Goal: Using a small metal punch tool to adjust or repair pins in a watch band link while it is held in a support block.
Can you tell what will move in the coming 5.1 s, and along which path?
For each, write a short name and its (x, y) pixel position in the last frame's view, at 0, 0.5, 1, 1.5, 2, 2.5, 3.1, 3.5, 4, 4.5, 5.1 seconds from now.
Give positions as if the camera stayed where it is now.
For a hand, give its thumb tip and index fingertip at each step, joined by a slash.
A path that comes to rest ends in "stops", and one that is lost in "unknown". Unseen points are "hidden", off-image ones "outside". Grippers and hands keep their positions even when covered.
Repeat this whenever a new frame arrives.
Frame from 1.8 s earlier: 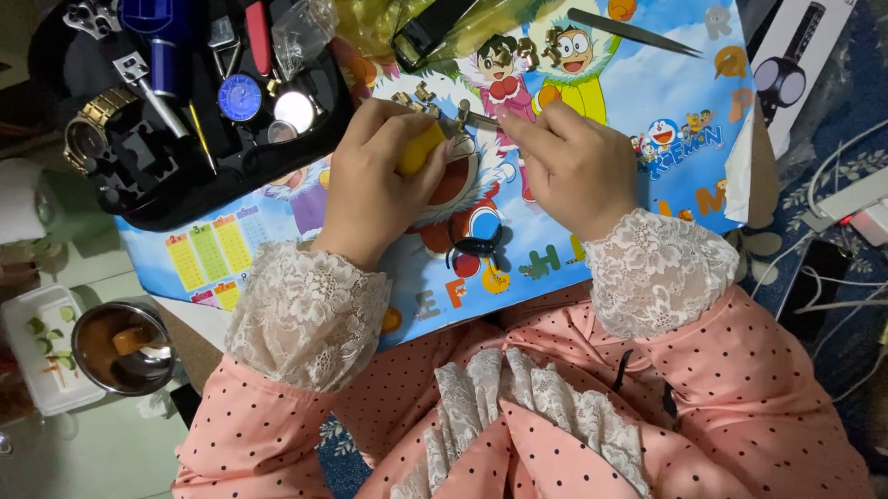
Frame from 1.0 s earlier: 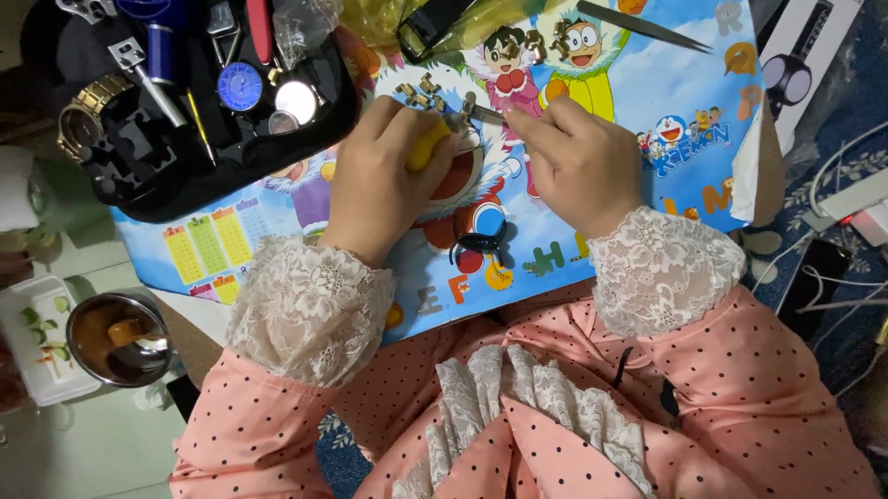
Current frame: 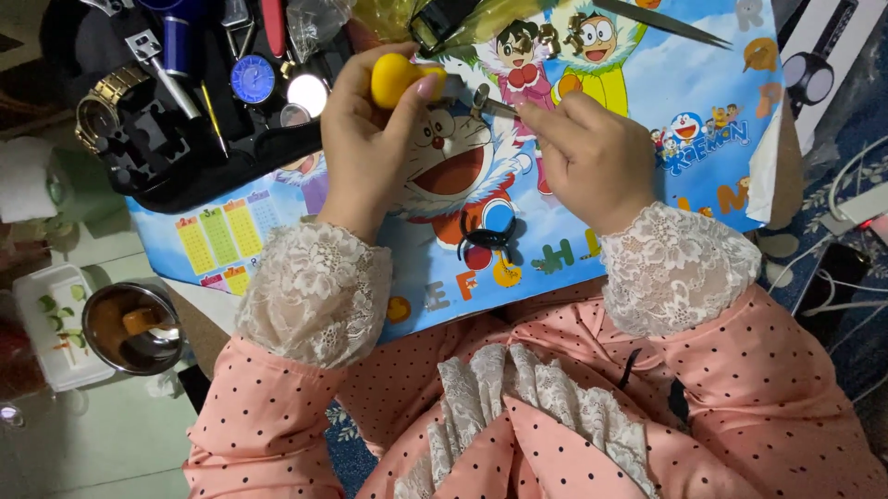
yellow-handled pry tool: (407, 82) (420, 83) (414, 86) (415, 96) (416, 115) (427, 116) (429, 120) (431, 121) (454, 140) stops
left hand: (430, 81)/(412, 51) (448, 84)/(425, 64) (439, 79)/(420, 70) (446, 87)/(414, 78) (447, 98)/(415, 97) (456, 101)/(434, 95) (454, 102)/(435, 101) (453, 102)/(432, 102) (450, 142)/(461, 121) stops

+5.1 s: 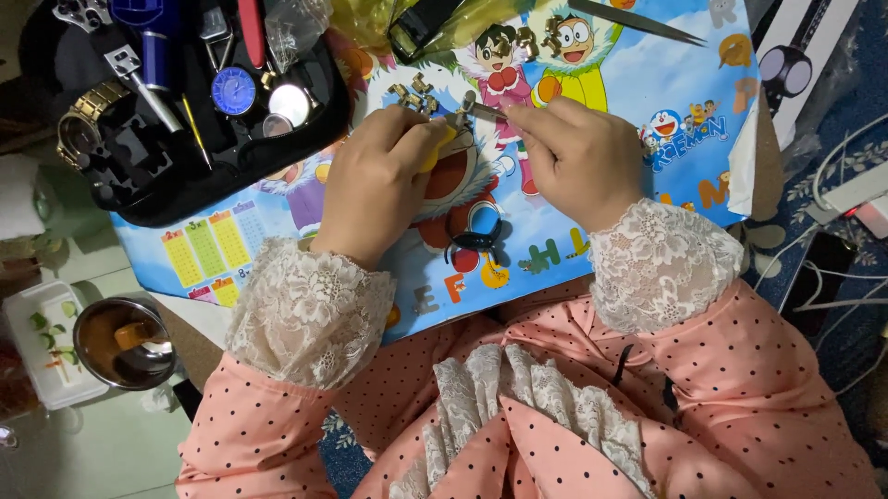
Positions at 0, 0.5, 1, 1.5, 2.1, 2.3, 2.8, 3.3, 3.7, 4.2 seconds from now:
yellow-handled pry tool: (437, 144) (438, 148) (441, 154) (447, 143) (455, 146) (439, 149) (444, 155) (417, 150) (407, 146) (420, 156)
small metal watch hammer: (491, 114) (489, 113) (491, 112) (492, 111) (493, 113) (498, 104) (480, 119) (474, 120) (477, 113) (483, 118)
left hand: (429, 146)/(440, 129) (433, 144)/(443, 133) (430, 126)/(441, 139) (449, 116)/(442, 137) (451, 124)/(451, 145) (421, 131)/(439, 143) (445, 128)/(450, 145) (423, 117)/(427, 139) (415, 126)/(420, 126) (436, 130)/(428, 147)

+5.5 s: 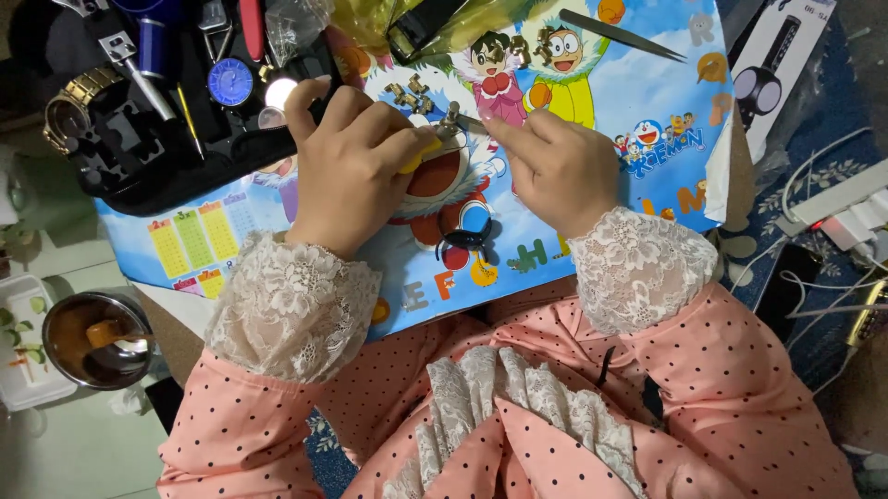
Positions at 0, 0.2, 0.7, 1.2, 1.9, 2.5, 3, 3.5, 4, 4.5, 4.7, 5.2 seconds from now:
yellow-handled pry tool: (422, 151) (424, 151) (428, 152) (417, 153) (409, 141) (418, 145) (427, 150) (413, 142) (403, 132) (407, 129) (415, 165) (419, 157)
small metal watch hammer: (475, 123) (472, 125) (471, 123) (475, 123) (478, 121) (479, 121) (479, 120) (479, 117) (481, 123) (512, 102) (489, 122) (487, 117)
small metal watch band link: (448, 130) (449, 129) (451, 129) (448, 128) (444, 124) (451, 126) (452, 128) (445, 122) (449, 130) (422, 106) (445, 146) (441, 127)
left hand: (432, 123)/(428, 139) (434, 122)/(434, 140) (434, 123)/(434, 135) (423, 126)/(424, 136) (409, 121)/(412, 127) (422, 120)/(428, 125) (432, 124)/(434, 134) (415, 112)/(421, 125) (415, 121)/(407, 109) (409, 131)/(397, 120) (421, 168)/(411, 155) (414, 144)/(402, 144)
right hand: (513, 136)/(486, 124) (517, 136)/(485, 123) (514, 135)/(483, 122) (524, 133)/(487, 117) (526, 137)/(492, 123) (522, 133)/(492, 126) (522, 135)/(493, 123) (522, 135)/(493, 120) (519, 134)/(493, 117) (537, 112)/(522, 86) (520, 131)/(497, 119) (533, 126)/(496, 113)

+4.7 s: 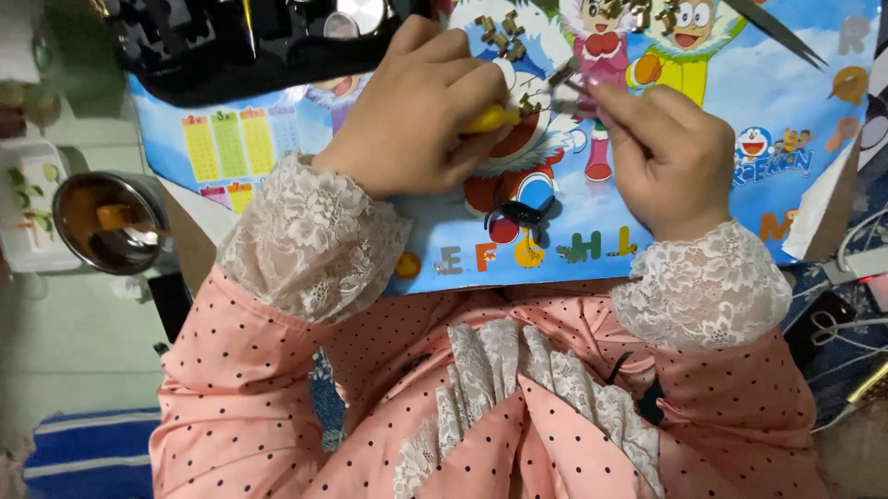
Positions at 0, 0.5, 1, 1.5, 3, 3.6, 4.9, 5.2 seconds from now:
yellow-handled pry tool: (490, 119) (494, 110) (489, 102) (496, 98) (508, 89) (501, 83) (506, 85) (499, 91)
small metal watch hammer: (581, 87) (580, 82) (566, 69) (562, 93) (569, 79) (563, 81) (576, 63) (565, 70)
small metal watch band link: (529, 105) (527, 82) (525, 81) (530, 83) (540, 67) stops
left hand: (493, 124)/(489, 106) (491, 94)/(480, 91) (467, 75)/(470, 79) (489, 70)/(481, 72) (485, 61)/(504, 61) (473, 80)/(496, 59) (492, 64)/(508, 56) (502, 72)/(511, 65)
right hand: (611, 106)/(593, 86) (628, 105)/(593, 79) (612, 98)/(582, 73) (612, 115)/(571, 90) (616, 113)/(583, 78) (616, 113)/(580, 81) (619, 95)/(590, 62) (612, 105)/(583, 71)

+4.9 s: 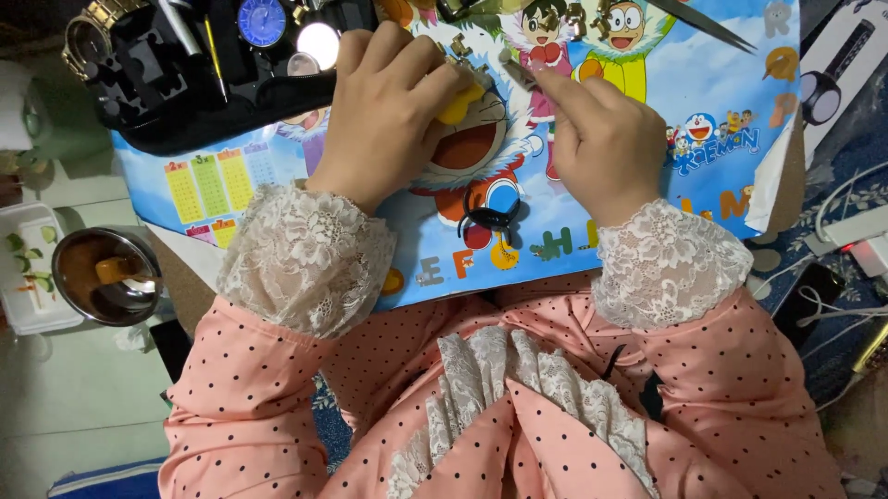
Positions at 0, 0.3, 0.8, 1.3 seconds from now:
yellow-handled pry tool: (461, 103) (454, 109) (451, 84) (464, 103)
small metal watch hammer: (524, 76) (515, 84) (537, 63) (667, 19)
left hand: (446, 85)/(457, 77) (455, 91)/(460, 84) (429, 75)/(452, 59) (453, 95)/(467, 78)
right hand: (569, 100)/(537, 74) (563, 110)/(531, 82) (576, 91)/(552, 66) (679, 44)/(676, 21)

